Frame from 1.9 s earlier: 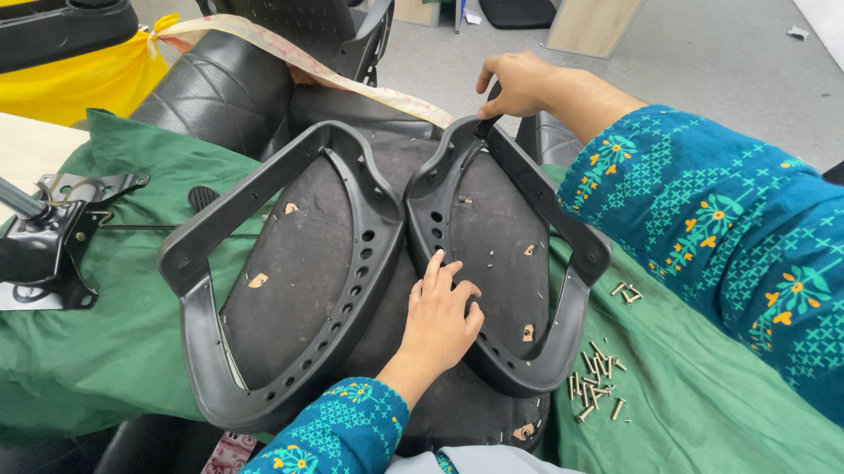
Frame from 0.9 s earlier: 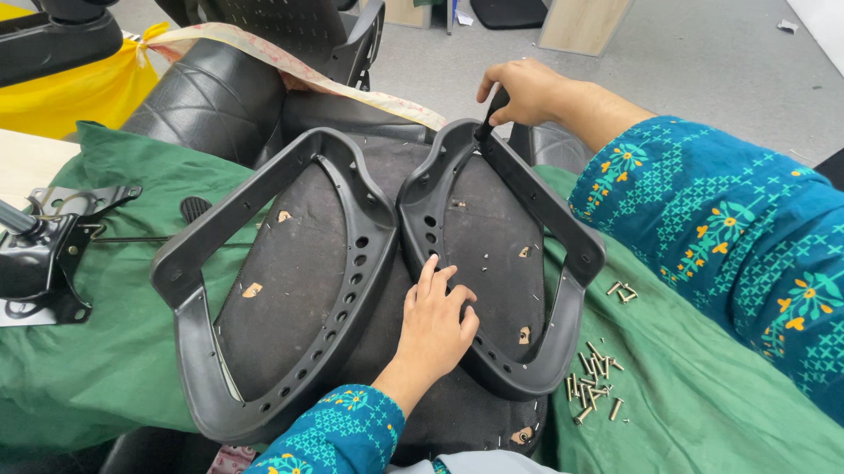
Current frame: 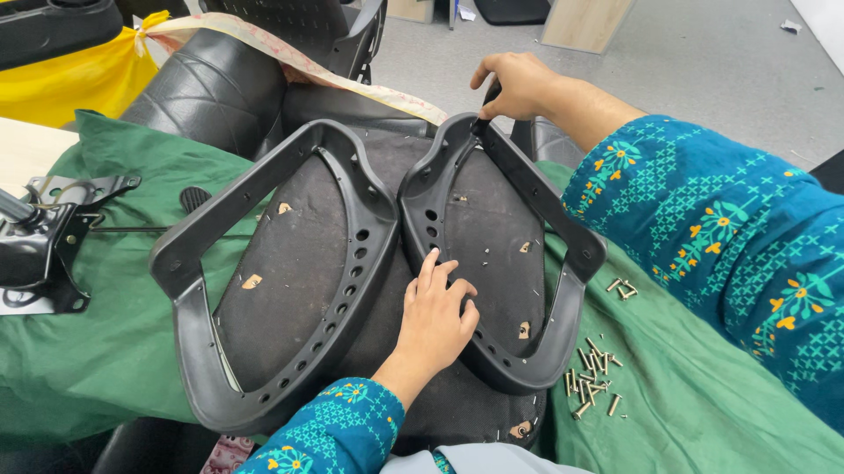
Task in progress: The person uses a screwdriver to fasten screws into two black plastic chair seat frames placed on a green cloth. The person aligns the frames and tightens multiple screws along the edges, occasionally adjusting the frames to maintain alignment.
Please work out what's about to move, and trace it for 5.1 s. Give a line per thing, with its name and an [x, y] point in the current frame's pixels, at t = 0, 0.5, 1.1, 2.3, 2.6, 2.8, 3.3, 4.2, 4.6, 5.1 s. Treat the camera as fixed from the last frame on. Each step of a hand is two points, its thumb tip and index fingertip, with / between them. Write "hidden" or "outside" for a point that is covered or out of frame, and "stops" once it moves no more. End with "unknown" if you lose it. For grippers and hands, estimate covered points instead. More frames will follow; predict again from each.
right hand: [487, 117]/[479, 86] [482, 116]/[475, 87] [481, 98]/[487, 88] [489, 100]/[493, 96] [491, 101]/[495, 97] [490, 102]/[494, 98] [487, 96]/[499, 96] [483, 98]/[494, 92] [486, 96]/[488, 96] [471, 104]/[495, 88]

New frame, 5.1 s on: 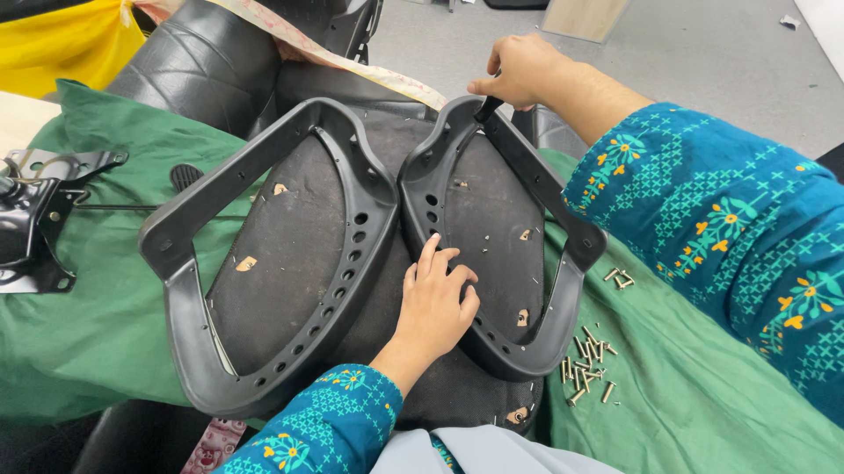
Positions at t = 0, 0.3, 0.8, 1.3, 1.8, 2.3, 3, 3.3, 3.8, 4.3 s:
black-handled screwdriver: [489, 105] [494, 107] [494, 108] [511, 121] [502, 123] [498, 121] [501, 124] [498, 124] [487, 110] [495, 124]
black plastic armrest frame with holes: [434, 229] [433, 229] [435, 234] [441, 251] [443, 256] [443, 255] [444, 257] [445, 260] [447, 259] [446, 248]
left hand: [471, 292]/[470, 282] [471, 291]/[470, 283] [459, 247]/[459, 225] [412, 192]/[405, 170] [408, 204]/[406, 175] [413, 204]/[406, 173] [415, 205]/[408, 174] [414, 207]/[407, 175] [439, 237]/[407, 181] [473, 295]/[461, 260]
right hand: [476, 89]/[501, 74] [484, 90]/[504, 89] [497, 102]/[503, 90] [520, 108]/[526, 103] [504, 112]/[510, 102] [502, 111]/[508, 101] [503, 109]/[512, 104] [499, 101]/[517, 117] [487, 125]/[483, 111] [493, 98]/[516, 119]

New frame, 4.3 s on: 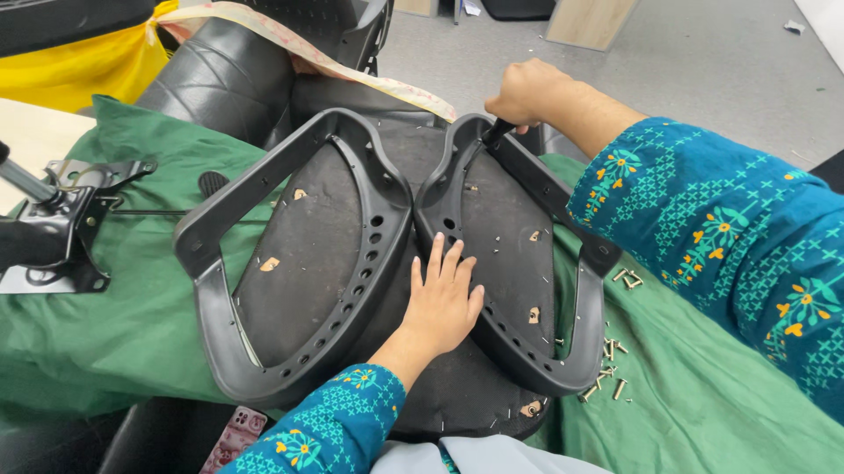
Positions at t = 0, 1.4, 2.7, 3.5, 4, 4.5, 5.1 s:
black-handled screwdriver: [500, 129] [486, 112] [466, 110] [489, 107] [482, 108] stops
left hand: [480, 293]/[469, 259] [500, 321]/[475, 290] [498, 320]/[487, 293] stops
right hand: [497, 104]/[520, 124] [485, 108]/[481, 87] [467, 111]/[455, 94] [482, 78]/[498, 92] [473, 81]/[497, 95] [469, 82]/[502, 98] [476, 99]/[480, 96]

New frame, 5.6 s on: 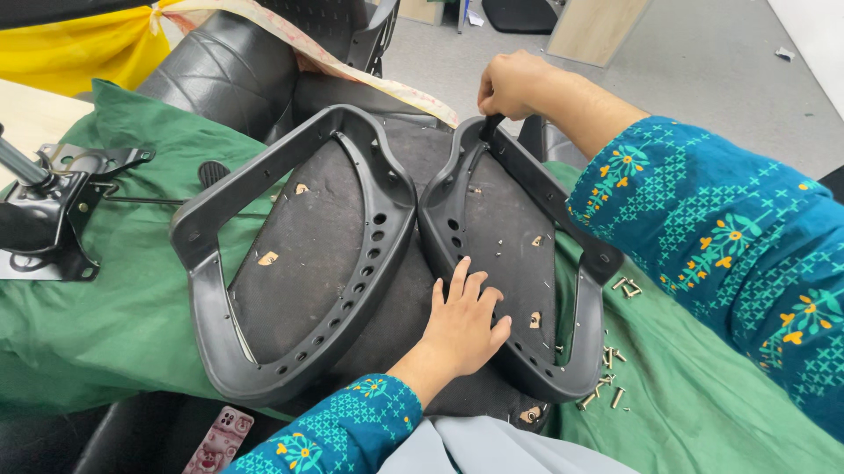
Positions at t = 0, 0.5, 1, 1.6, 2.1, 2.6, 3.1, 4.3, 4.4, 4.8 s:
black-handled screwdriver: [491, 125] [509, 178] [584, 246] [604, 260] [625, 263] [614, 264] [605, 259] [587, 261] stops
black plastic armrest frame with holes: [459, 253] [458, 250] [456, 244] [452, 234] [452, 240] [444, 239] [441, 239] [427, 233] [430, 235] [423, 232]
left hand: [506, 326]/[494, 299] [513, 367]/[494, 301] [523, 346]/[493, 295] [485, 304]/[466, 265] [535, 339]/[512, 290] [552, 359]/[520, 327] [557, 360]/[520, 315] [541, 344]/[531, 293] [544, 338]/[533, 300] [528, 303]/[525, 296]
right hand: [487, 113]/[485, 108] [519, 194]/[518, 167] [578, 259]/[566, 254] [626, 241]/[639, 226] [625, 235]/[658, 225] [614, 239]/[646, 227] [609, 236]/[639, 198] [598, 241]/[621, 211] [603, 237]/[621, 211] [594, 233]/[617, 213]

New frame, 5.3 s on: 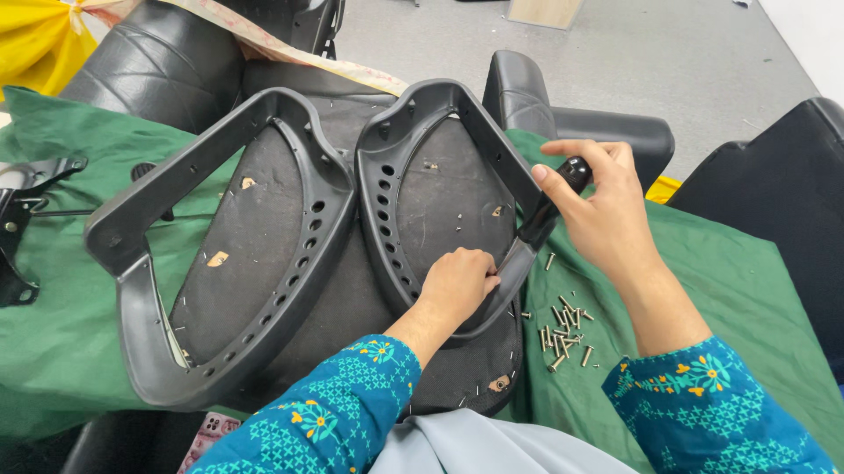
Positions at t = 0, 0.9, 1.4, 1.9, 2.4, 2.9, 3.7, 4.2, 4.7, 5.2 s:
black-handled screwdriver: [542, 217] [520, 215] [524, 216] [532, 216] [537, 221] [547, 229] [537, 215] [534, 216] [519, 223] [530, 225]
left hand: [497, 280]/[488, 274] [500, 285]/[484, 283] [502, 284]/[484, 282] [501, 282]/[483, 278] [501, 282]/[485, 277] [505, 284]/[486, 280] [507, 314]/[478, 287] [505, 315]/[477, 288] [510, 313]/[480, 294] [508, 321]/[478, 296]
right hand: [540, 173]/[551, 150] [515, 167]/[525, 149] [539, 178]/[530, 151] [554, 177]/[544, 152] [557, 178]/[556, 159] [587, 140]/[587, 185] [530, 183]/[557, 163] [528, 168]/[540, 136] [520, 184]/[542, 152] [532, 171]/[554, 155]

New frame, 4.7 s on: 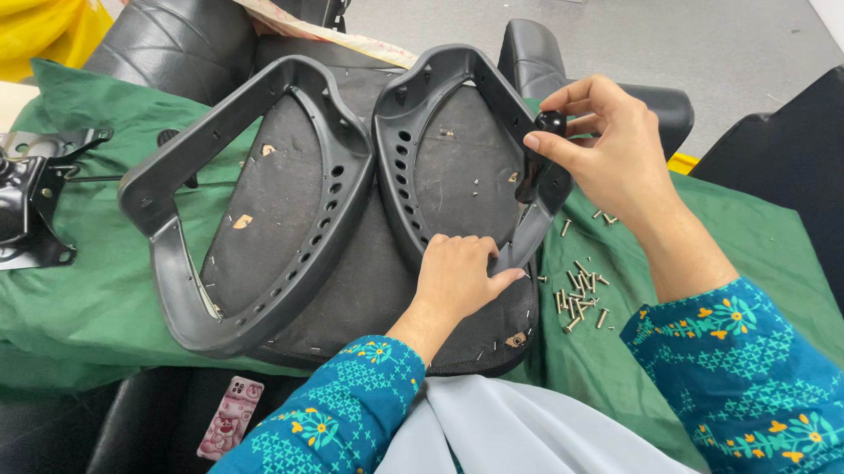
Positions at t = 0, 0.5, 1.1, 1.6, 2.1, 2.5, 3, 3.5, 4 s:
black-handled screwdriver: [530, 182] [541, 183] [549, 184] [548, 183] [551, 183] [545, 183] [538, 179] [541, 181] [547, 183]
left hand: [521, 277]/[491, 260] [519, 284]/[489, 262] [520, 287]/[491, 263] [519, 287]/[494, 260] [521, 286]/[496, 258] [515, 258]/[505, 234] [512, 243]/[506, 234] stops
right hand: [532, 141]/[553, 108] [543, 126]/[565, 110] [548, 132]/[556, 112] [551, 133]/[556, 110] [575, 134]/[568, 114] [566, 137]/[556, 119] [557, 136]/[547, 120] stops

